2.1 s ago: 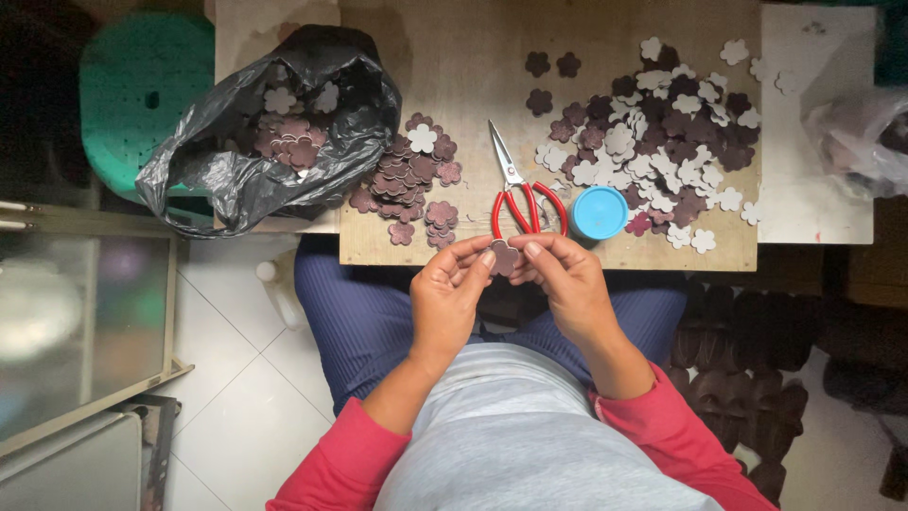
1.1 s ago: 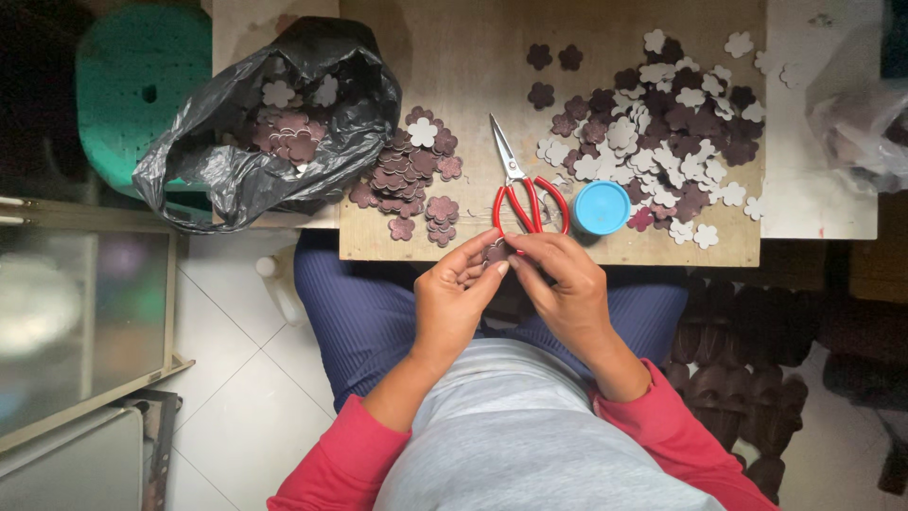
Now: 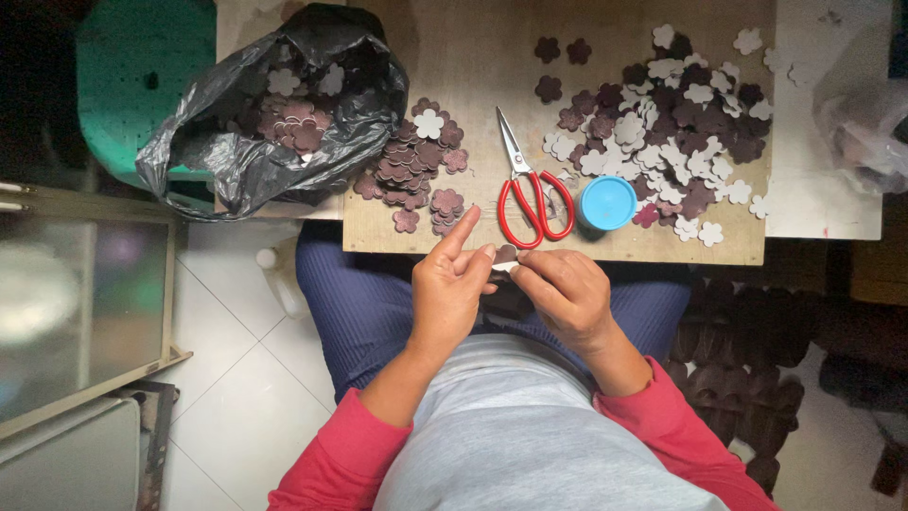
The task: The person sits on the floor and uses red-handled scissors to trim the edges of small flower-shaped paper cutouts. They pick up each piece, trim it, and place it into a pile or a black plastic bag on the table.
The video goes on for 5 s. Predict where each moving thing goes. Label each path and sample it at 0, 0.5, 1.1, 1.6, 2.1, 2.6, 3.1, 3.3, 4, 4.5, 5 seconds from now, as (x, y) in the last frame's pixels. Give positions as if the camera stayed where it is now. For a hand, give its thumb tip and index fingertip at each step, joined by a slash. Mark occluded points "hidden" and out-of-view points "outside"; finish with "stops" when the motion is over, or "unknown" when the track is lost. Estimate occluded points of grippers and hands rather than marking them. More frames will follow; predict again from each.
brown flower cutout with white back: (505, 254) (480, 244) (501, 270) (503, 271) (504, 269) (468, 240) (496, 218) (485, 195) stops
brown flower cutout with white back: (505, 265) (504, 284) (506, 274) (507, 274) (507, 272) (524, 222) stops
round blue lid: (609, 202) (609, 202) (609, 202) (609, 202) (609, 202) (609, 202) (609, 202) (613, 203) (681, 204) (852, 169) (691, 209)
small clear plastic glue cup: (603, 210) (603, 210) (603, 210) (603, 210) (603, 210) (603, 210) (603, 210) (607, 211) (623, 233) (609, 223) (609, 223)
left hand: (492, 250)/(475, 207) (463, 232)/(445, 196) (490, 256)/(481, 212) (492, 259)/(489, 217) (497, 263)/(482, 215) (461, 234)/(459, 213) (496, 208)/(493, 192) (507, 208)/(491, 166) (627, 265)/(630, 194) (614, 264)/(606, 185) (526, 229)/(524, 217)
right hand: (519, 277)/(517, 266) (518, 288)/(521, 281) (523, 266)/(515, 254) (523, 265)/(520, 254) (519, 262)/(517, 251) (521, 244)/(520, 231) (603, 245)/(620, 173) (598, 234)/(620, 165) (708, 188)/(668, 194) outside/(851, 151) (700, 199)/(731, 177)

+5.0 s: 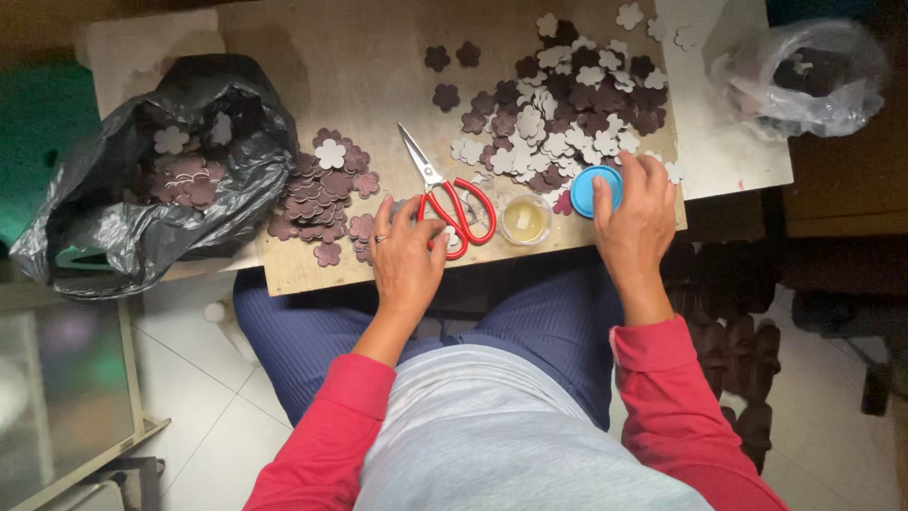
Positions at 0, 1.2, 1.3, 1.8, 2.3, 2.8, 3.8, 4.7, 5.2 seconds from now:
brown flower cutout with white back: (450, 240) (455, 240) (462, 244) (477, 256) (475, 259) (474, 267) (424, 247) (472, 268) (474, 257)
left hand: (443, 241)/(439, 230) (451, 241)/(457, 221) (454, 246)/(456, 221) (462, 256)/(463, 218) (459, 256)/(461, 217) (452, 264)/(453, 228) (407, 250)/(400, 215) (402, 237)/(397, 216) (404, 211)/(395, 204)
right hand: (600, 181)/(623, 155) (513, 264)/(538, 247) (524, 272)/(525, 266) (500, 273)/(484, 254) (501, 277)/(484, 261) (490, 268)/(503, 221) (508, 274)/(517, 239) (485, 273)/(508, 224) (486, 262)/(507, 212)

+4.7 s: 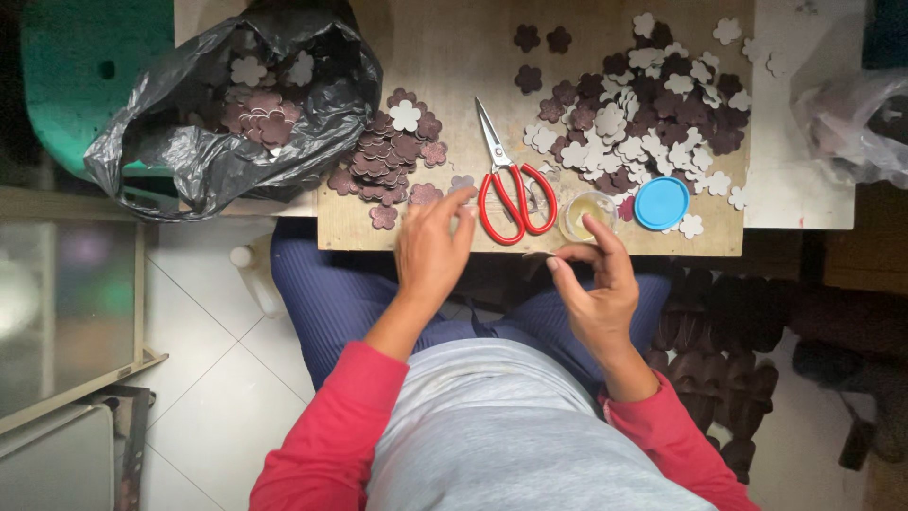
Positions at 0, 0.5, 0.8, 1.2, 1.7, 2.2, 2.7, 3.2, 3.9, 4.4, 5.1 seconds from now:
brown flower cutout with white back: (463, 187) (465, 187) (489, 241) (490, 274) (497, 276) (498, 272) (503, 276) stops
brown flower cutout with white back: (536, 255) (541, 245) (539, 261) (519, 278) (523, 270) (513, 279) stops
left hand: (471, 212)/(469, 191) (474, 187)/(467, 178) (498, 242)/(502, 223) (499, 279)/(508, 245) (486, 263)/(504, 233) (474, 255)/(505, 237) (478, 259)/(508, 242) (481, 259)/(511, 242) (499, 271)/(511, 241) (502, 270)/(512, 240) (498, 280)/(492, 241)
right hand: (552, 263)/(589, 218) (558, 252)/(587, 205) (563, 260)/(577, 203) (542, 277)/(545, 210) (543, 267)/(552, 206) (531, 278)/(542, 218) (527, 278)/(539, 220) (524, 276)/(536, 219) (519, 273)/(532, 218) (521, 277)/(532, 226) (522, 279)/(535, 227)

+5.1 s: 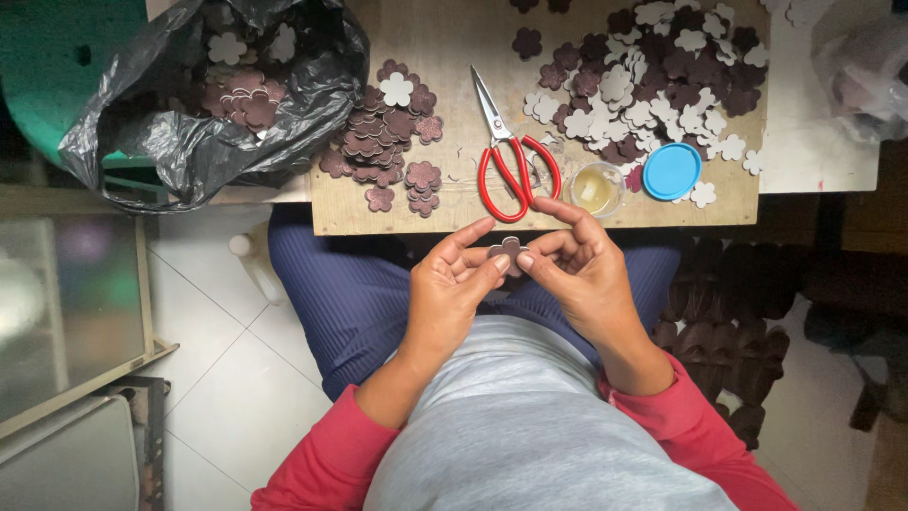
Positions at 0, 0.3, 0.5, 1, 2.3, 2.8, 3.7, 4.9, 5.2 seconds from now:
brown flower cutout with white back: (509, 255) (508, 257) (502, 252) (503, 260) (512, 259) (513, 258) (481, 227) stops
brown flower cutout with white back: (509, 257) (508, 259) (502, 254) (503, 261) (511, 261) (513, 259) (481, 227) stops
round blue lid: (671, 170) (671, 170) (671, 170) (671, 170) (671, 170) (671, 170) (680, 169) (603, 187) (602, 187)
left hand: (501, 260)/(493, 219) (501, 261)/(492, 222) (493, 258)/(483, 217) (497, 256)/(485, 215) (511, 261)/(499, 224) (506, 256)/(494, 222) (480, 229)/(465, 203) stops
right hand: (526, 259)/(538, 203) (526, 263)/(537, 206) (521, 269)/(530, 209) (511, 274)/(523, 211) (517, 277)/(529, 206) (518, 277)/(528, 209) (651, 188)/(742, 118) (581, 214)/(603, 192) (578, 214)/(609, 212)

